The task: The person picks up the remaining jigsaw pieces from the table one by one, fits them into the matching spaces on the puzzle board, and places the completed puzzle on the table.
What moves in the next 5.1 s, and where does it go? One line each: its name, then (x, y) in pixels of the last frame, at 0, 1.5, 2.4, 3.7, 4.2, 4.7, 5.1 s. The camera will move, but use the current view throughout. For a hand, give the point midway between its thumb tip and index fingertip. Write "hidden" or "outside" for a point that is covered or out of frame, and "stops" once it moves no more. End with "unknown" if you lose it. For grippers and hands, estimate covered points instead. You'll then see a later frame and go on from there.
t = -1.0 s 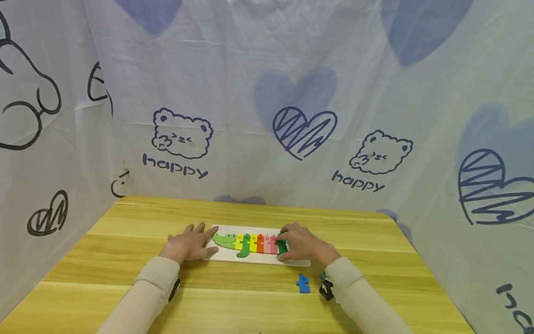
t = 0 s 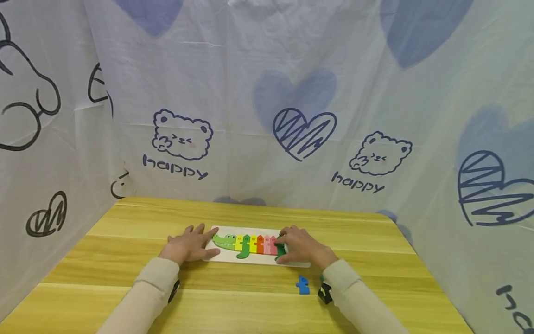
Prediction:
blue body puzzle piece: (303, 285) (303, 285) (303, 285) (299, 273) (295, 268) (293, 264) (293, 259)
right hand: (272, 249) (295, 254) (295, 280) (292, 271) (289, 265) (286, 262) (286, 257)

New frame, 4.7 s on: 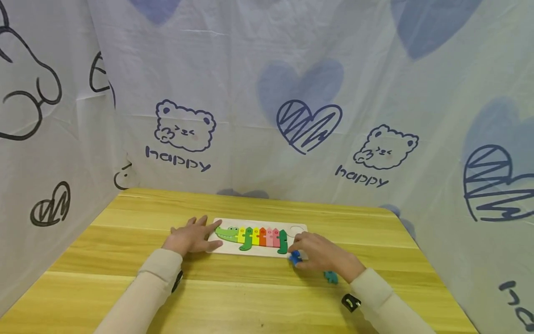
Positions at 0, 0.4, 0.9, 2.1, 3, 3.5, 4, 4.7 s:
blue body puzzle piece: (295, 257) (295, 252) (293, 243) stops
right hand: (289, 255) (289, 251) (286, 242) stops

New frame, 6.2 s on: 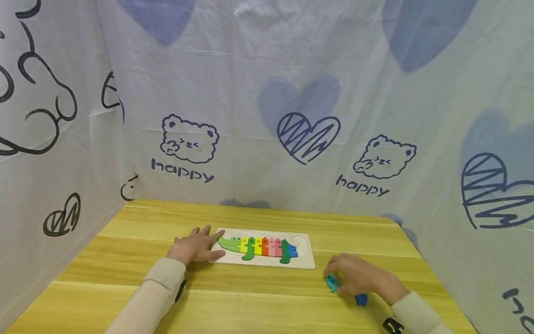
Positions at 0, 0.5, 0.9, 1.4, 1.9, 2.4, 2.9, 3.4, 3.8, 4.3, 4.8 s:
teal puzzle piece: (332, 283) (332, 282) (329, 276) (321, 256) (309, 248) (304, 248) stops
right hand: (324, 280) (325, 279) (322, 273) (315, 252) (304, 244) (297, 244) (296, 245) (296, 246) (296, 246) (296, 246) (309, 251)

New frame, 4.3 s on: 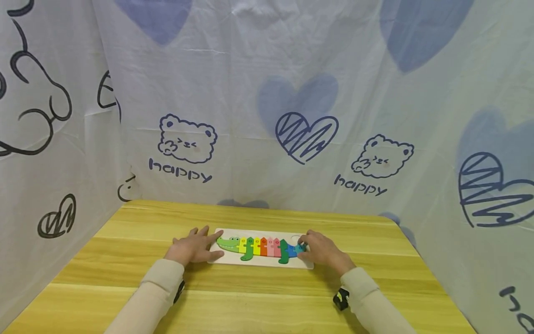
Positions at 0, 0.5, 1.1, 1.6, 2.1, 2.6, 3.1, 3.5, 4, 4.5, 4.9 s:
dark blue tail puzzle piece: (357, 294) (357, 294) (357, 294) (359, 293) (355, 290) (337, 267) (319, 248) (310, 239) (302, 236) stops
right hand: (295, 246) (308, 251) (338, 275) (349, 291) (345, 287) (330, 266) (313, 246) (304, 238) (297, 234) stops

